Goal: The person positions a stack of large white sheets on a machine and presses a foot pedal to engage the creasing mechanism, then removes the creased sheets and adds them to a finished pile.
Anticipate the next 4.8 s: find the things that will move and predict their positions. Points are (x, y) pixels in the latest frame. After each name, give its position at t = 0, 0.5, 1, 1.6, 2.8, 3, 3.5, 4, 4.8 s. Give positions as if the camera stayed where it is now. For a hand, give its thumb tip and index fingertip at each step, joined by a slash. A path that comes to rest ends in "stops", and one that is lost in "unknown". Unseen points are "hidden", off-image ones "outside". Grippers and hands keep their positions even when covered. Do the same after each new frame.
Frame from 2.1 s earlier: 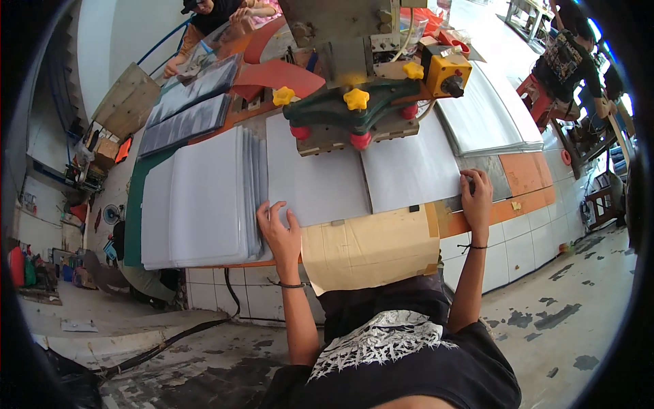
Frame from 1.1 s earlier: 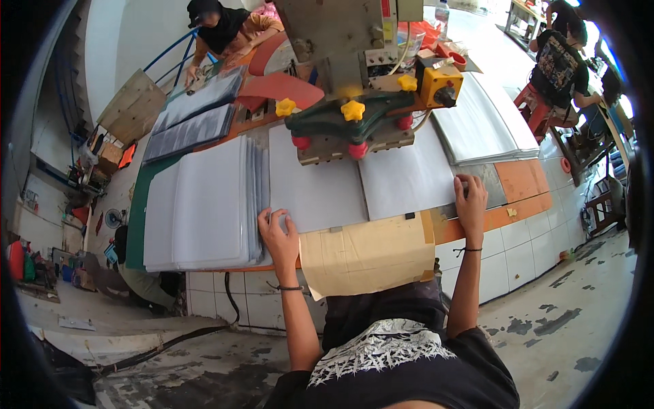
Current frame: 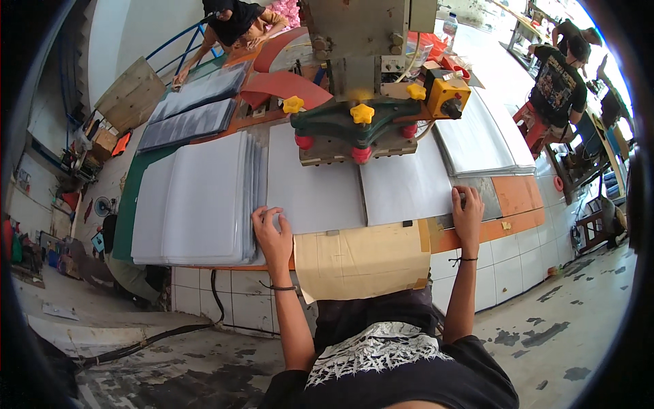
left hand: (281, 217)/(279, 211) (279, 219)/(278, 213) (280, 220)/(280, 215) (281, 219)/(281, 215) (285, 243)/(289, 240) stops

